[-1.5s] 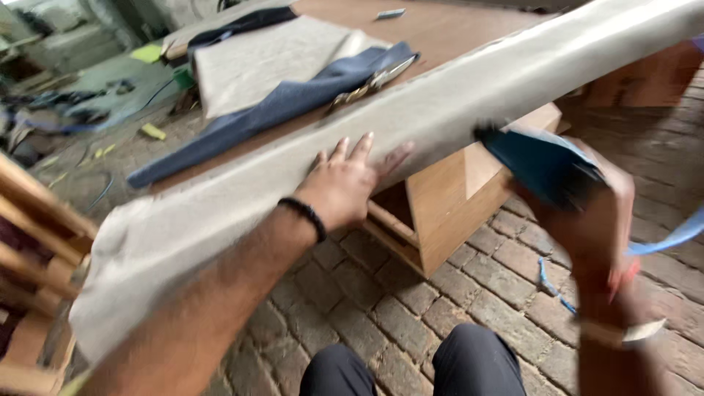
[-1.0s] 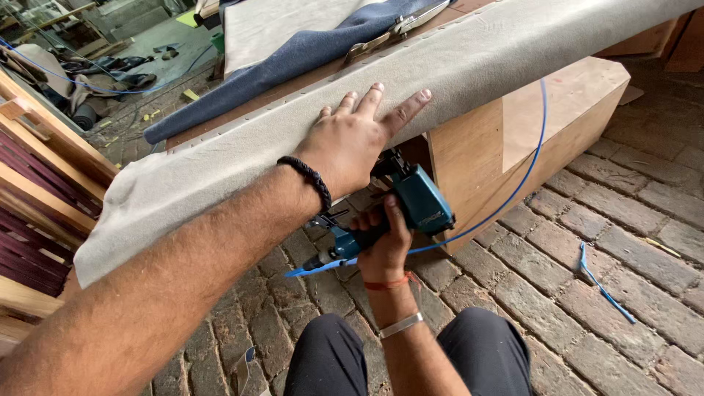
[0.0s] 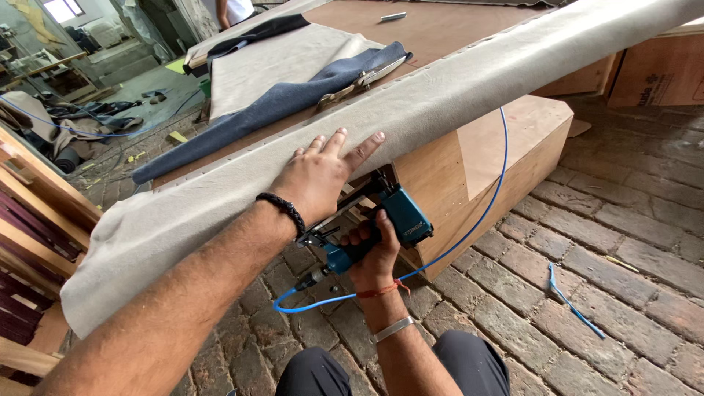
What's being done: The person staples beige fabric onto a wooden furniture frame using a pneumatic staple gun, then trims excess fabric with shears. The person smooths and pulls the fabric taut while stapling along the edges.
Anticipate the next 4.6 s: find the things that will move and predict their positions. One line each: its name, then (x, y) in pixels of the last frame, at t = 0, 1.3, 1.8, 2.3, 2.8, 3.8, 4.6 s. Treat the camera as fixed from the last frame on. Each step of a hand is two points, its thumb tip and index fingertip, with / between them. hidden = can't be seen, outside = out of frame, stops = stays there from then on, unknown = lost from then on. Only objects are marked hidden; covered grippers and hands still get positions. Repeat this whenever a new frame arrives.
blue pneumatic staple gun: (385, 220) (402, 65) (407, 76) (407, 76) (407, 76) (412, 69) (258, 310)
beige upholstery fabric border: (308, 156) (298, 177) (316, 164) (318, 166) (308, 185) (312, 165) (302, 163)
left hand: (333, 180)/(384, 133) (365, 179)/(388, 124) (269, 188)/(296, 162) (256, 179)/(270, 156) (258, 246)/(258, 193) (190, 267)/(207, 202) (180, 235)/(206, 189)
right hand: (385, 202)/(365, 204) (409, 80)/(391, 46) (440, 104)/(424, 101) (355, 208)/(380, 177) (261, 282)/(253, 295) (420, 84)/(413, 47) (262, 309)/(242, 305)

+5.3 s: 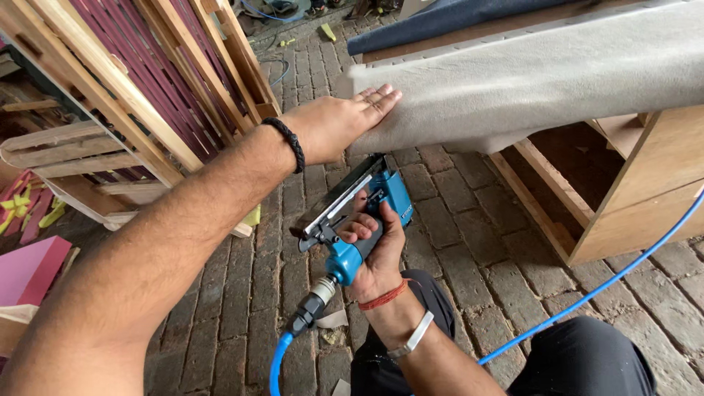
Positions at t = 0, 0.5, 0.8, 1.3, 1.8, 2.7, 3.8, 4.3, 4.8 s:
blue pneumatic staple gun: (368, 215) (503, 204) (518, 182) (505, 201) (581, 196) (529, 206) (593, 235) outside hidden
beige upholstery fabric border: (517, 88) (542, 81) (546, 86) (551, 96) (533, 88) (509, 93) (541, 76) (581, 84) (685, 97)
left hand: (339, 135)/(398, 90) (441, 95)/(454, 67) (470, 98)/(491, 69) (555, 144)/(601, 79) (571, 156)/(640, 83) (533, 110)/(603, 79) (548, 157)/(596, 71) (578, 189)/(651, 94) outside
right hand: (383, 203)/(362, 198) (496, 193)/(477, 196) (481, 167)/(483, 166) (467, 190)/(459, 185) (543, 168)/(543, 159) (551, 208)/(529, 182) (611, 245)/(575, 210) outside unknown

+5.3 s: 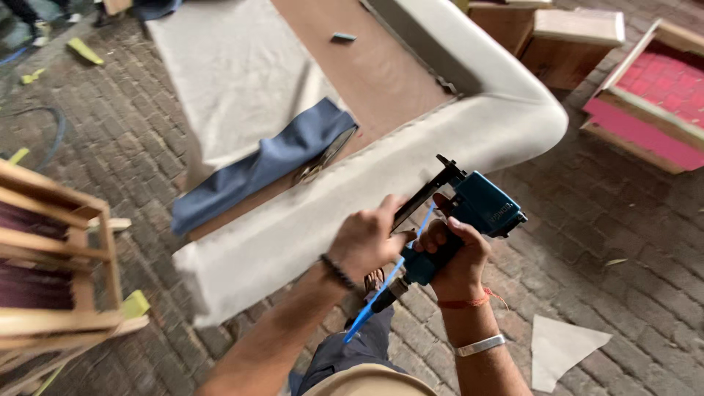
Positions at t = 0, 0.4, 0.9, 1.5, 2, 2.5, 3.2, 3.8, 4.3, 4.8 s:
blue pneumatic staple gun: (456, 215) (482, 141) (408, 90) (394, 96) (393, 97) (390, 89) (351, 134) (355, 133) (354, 131) (340, 126)
strip of metal staples: (343, 37) (343, 37) (343, 37) (343, 37) (352, 65) (339, 129) (285, 125) (278, 119) (314, 120) hidden
left hand: (407, 231)/(405, 199) (403, 172)/(411, 179) (365, 134)/(362, 134) (350, 78)/(351, 60) (344, 80)/(345, 81) (327, 142)/(330, 138) (285, 136)/(278, 132) (292, 136)/(284, 137) (320, 135)/(318, 131) (277, 167)/(291, 166)
right hand: (456, 222)/(437, 200) (488, 139)/(469, 130) (408, 83)/(401, 85) (392, 92)/(394, 94) (391, 92)/(395, 94) (387, 89)/(388, 90) (349, 140)/(354, 146) (354, 140)/(357, 142) (353, 141)/(355, 145) (339, 134)/(342, 138)

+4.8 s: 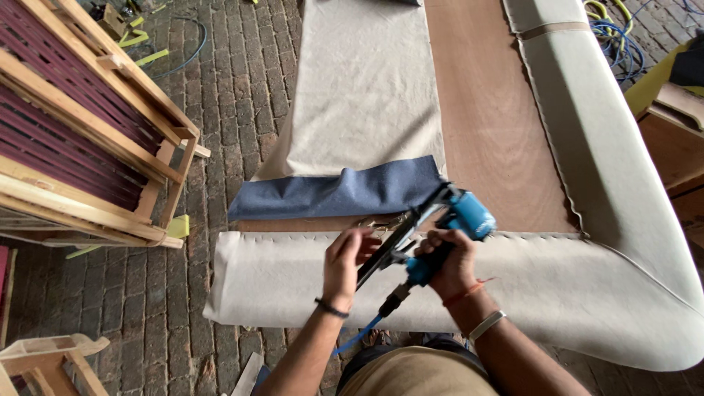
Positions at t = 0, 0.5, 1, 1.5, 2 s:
blue pneumatic staple gun: (449, 225) (398, 246) (436, 316) outside outside
left hand: (362, 234)/(375, 235) (350, 254)/(368, 272) (381, 305)/(396, 324) outside outside/(284, 395)
right hand: (443, 231)/(442, 236) (397, 254)/(385, 249) (427, 330)/(420, 300) outside outside

